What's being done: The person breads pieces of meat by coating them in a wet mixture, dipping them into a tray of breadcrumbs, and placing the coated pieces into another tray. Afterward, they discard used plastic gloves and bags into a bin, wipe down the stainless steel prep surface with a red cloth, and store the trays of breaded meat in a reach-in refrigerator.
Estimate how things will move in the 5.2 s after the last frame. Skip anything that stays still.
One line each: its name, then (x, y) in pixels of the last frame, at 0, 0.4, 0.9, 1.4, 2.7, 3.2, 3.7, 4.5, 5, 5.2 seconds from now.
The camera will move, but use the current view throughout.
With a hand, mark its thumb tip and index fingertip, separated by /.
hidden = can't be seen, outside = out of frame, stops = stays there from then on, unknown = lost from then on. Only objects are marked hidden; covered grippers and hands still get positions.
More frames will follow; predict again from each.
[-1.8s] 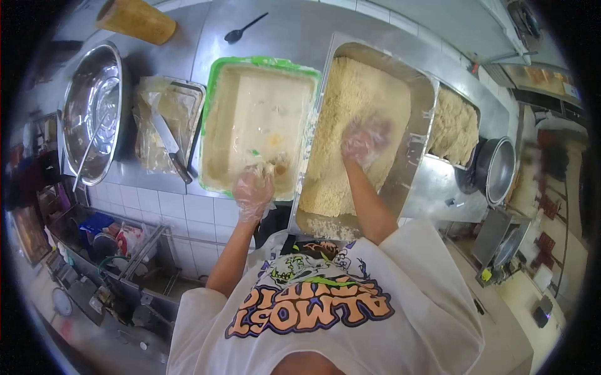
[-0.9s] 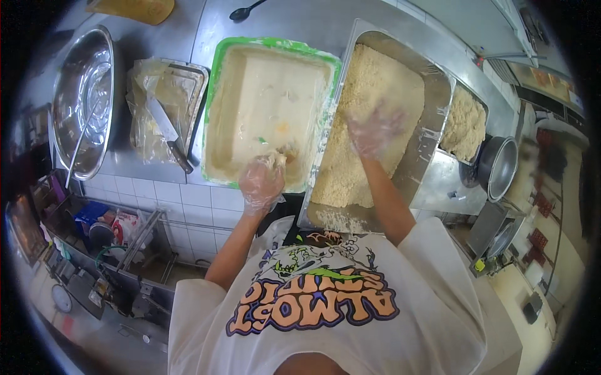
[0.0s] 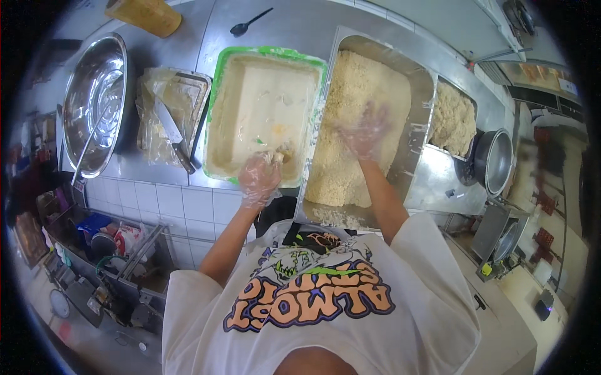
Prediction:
piece of meat: hidden hidden hidden hidden hidden hidden (379, 124) (375, 131) (408, 137) (461, 143)
left hand: (275, 160)/(269, 154) (276, 160)/(269, 153) (274, 160)/(267, 154) (279, 157)/(270, 155) (275, 162)/(266, 160) (277, 157)/(269, 156) (279, 156)/(270, 153) (268, 152)/(257, 148) (259, 151)/(249, 150) (248, 151)/(237, 147)
right hand: (338, 122)/(376, 100) (445, 149)/(403, 107) (380, 127)/(393, 110) (367, 90)/(383, 77) (350, 112)/(374, 102) (349, 119)/(358, 115) (370, 132)/(375, 117) (376, 133)/(382, 124) (410, 138)/(412, 128) (462, 143)/(465, 129)

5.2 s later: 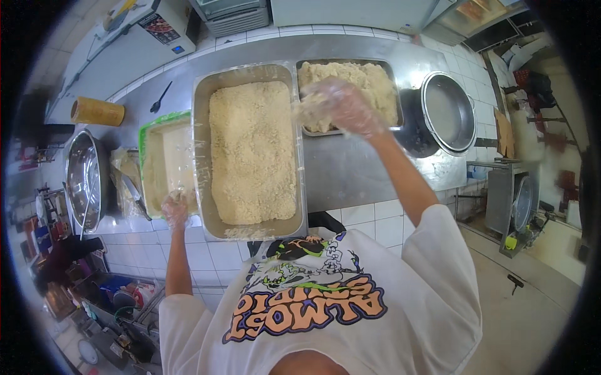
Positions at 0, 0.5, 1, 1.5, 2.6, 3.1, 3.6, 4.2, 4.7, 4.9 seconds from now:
piece of meat: (312, 110) (388, 106) (376, 89) hidden hidden hidden hidden hidden hidden hidden
piece of meat: hidden hidden hidden hidden (179, 166) (170, 164) (187, 180) (189, 171) (172, 153) (184, 159)
left hand: (182, 196)/(176, 195) (177, 201)/(173, 199) (187, 201)/(179, 196) (190, 189)/(184, 177) (170, 167)/(169, 167) (162, 163)/(166, 165) (184, 189)/(178, 184) (174, 173)/(168, 168) (159, 161)/(152, 158) (178, 173)/(173, 169)
right hand: (312, 109)/(308, 93) (397, 104)/(390, 94) (372, 78)/(369, 68) (274, 175)/(270, 158) (274, 205)/(275, 189) (240, 204)/(247, 189) (242, 202)/(246, 187) (237, 193)/(238, 194) (260, 156)/(261, 152) (266, 156)/(265, 154)

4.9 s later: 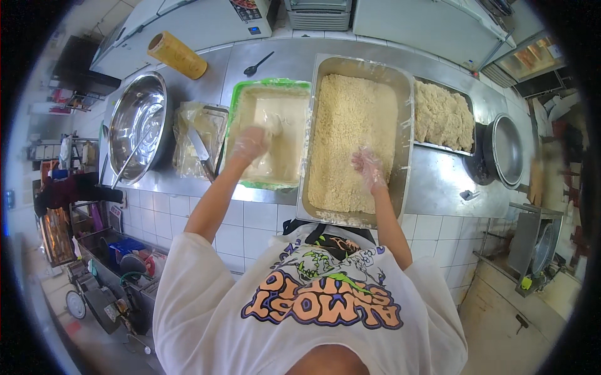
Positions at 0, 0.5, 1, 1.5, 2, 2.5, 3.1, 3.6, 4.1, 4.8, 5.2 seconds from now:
piece of meat: (269, 131) (265, 159) (262, 141) (283, 119) (357, 136) (357, 136) (357, 136) hidden hidden hidden hidden
left hand: (269, 141)/(262, 136) (261, 157)/(258, 154) (263, 143)/(257, 140) (286, 124)/(281, 120) (343, 96)/(330, 94) (264, 159)/(259, 157) (268, 159)/(262, 156) (270, 158)/(262, 155) (267, 157)/(261, 157) (268, 160)/(262, 155) (271, 161)/(263, 154)
right hand: (362, 151)/(358, 148) (359, 153)/(351, 150) (372, 125)/(362, 121) (388, 154)/(380, 151) (377, 165)/(375, 156) (319, 143)/(320, 130) (324, 177)/(325, 182) (378, 118)/(366, 115) (377, 182)/(380, 168) (331, 174)/(333, 180) (329, 172)/(320, 179)

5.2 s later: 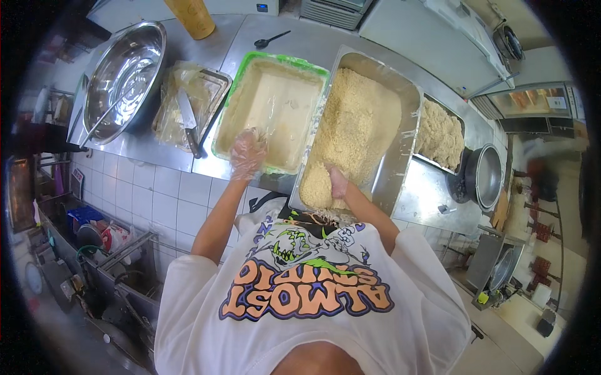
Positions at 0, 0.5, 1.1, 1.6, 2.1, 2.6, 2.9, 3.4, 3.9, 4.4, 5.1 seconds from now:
piece of meat: hidden hidden hidden hidden hidden hidden hidden hidden (354, 129) (383, 123) (443, 126)
left hand: (264, 143)/(257, 133) (263, 140)/(257, 137) (263, 142)/(256, 137) (264, 144)/(258, 140) (262, 143)/(257, 140) (263, 145)/(257, 139) (261, 144)/(253, 139) (263, 140)/(255, 135) (267, 141)/(259, 137) (266, 142)/(257, 132) (248, 142)/(239, 138)
right hand: (320, 164)/(308, 170) (366, 120)/(371, 116) (359, 100)/(377, 91) unknown

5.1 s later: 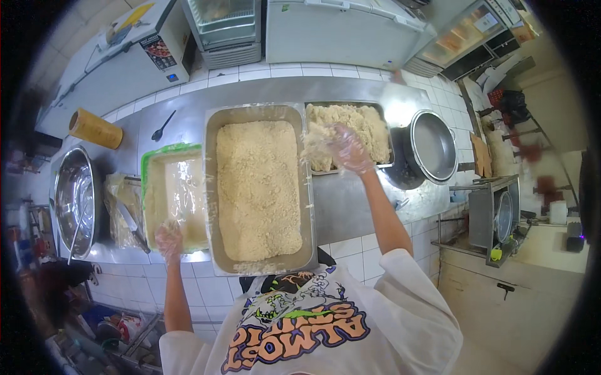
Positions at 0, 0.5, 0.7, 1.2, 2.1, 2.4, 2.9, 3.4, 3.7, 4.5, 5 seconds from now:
used clear plastic gloves: hidden hidden hidden hidden (180, 182) (182, 186) (176, 172) (165, 183) (155, 185) stops
left hand: (178, 225)/(171, 224) (175, 224)/(167, 223) (181, 220)/(171, 212) (183, 182)/(181, 178) (161, 216)/(163, 206) (147, 234)/(150, 227) (166, 197)/(162, 192) (158, 188)/(157, 188) (166, 204)/(167, 198) (143, 189)/(140, 180) (145, 187)/(144, 177)
right hand: (325, 144)/(324, 127) (345, 104)/(349, 98) (332, 123)/(337, 123) (176, 229)/(192, 224) (181, 169)/(191, 166) (190, 153)/(199, 149) (174, 169)/(183, 164) (167, 195)/(170, 194) (152, 170)/(162, 164) (167, 190)/(166, 179) (152, 198)/(143, 177)

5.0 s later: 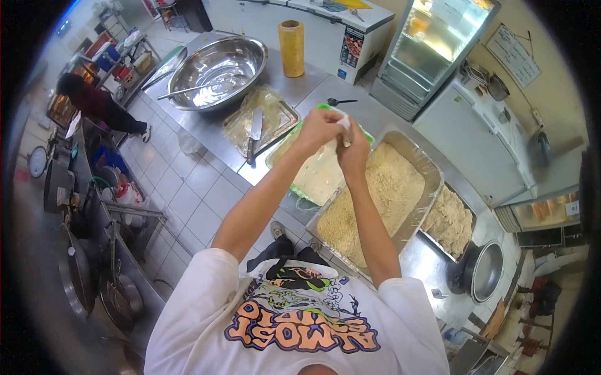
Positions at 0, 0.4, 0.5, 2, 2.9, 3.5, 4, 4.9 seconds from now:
used clear plastic gloves: (344, 128) (345, 141) (339, 136) (138, 65) (155, 67) (159, 67) hidden hidden
green bin lid: hidden hidden hidden (128, 61) (171, 62) (170, 47) (171, 61) (171, 61)
left hand: (340, 124)/(340, 118) (257, 123)/(265, 123) (201, 130)/(214, 127) (106, 126)/(100, 128) (162, 62)/(162, 63) (164, 36)/(166, 33) (151, 60)/(153, 51) (187, 99)/(195, 90)
right hand: (335, 134)/(346, 117) (346, 137)/(354, 132) (341, 135)/(353, 131) (138, 62)/(142, 61) (155, 66)/(158, 67) (154, 69)/(158, 76) (92, 55)/(94, 48) (96, 145)/(100, 154)

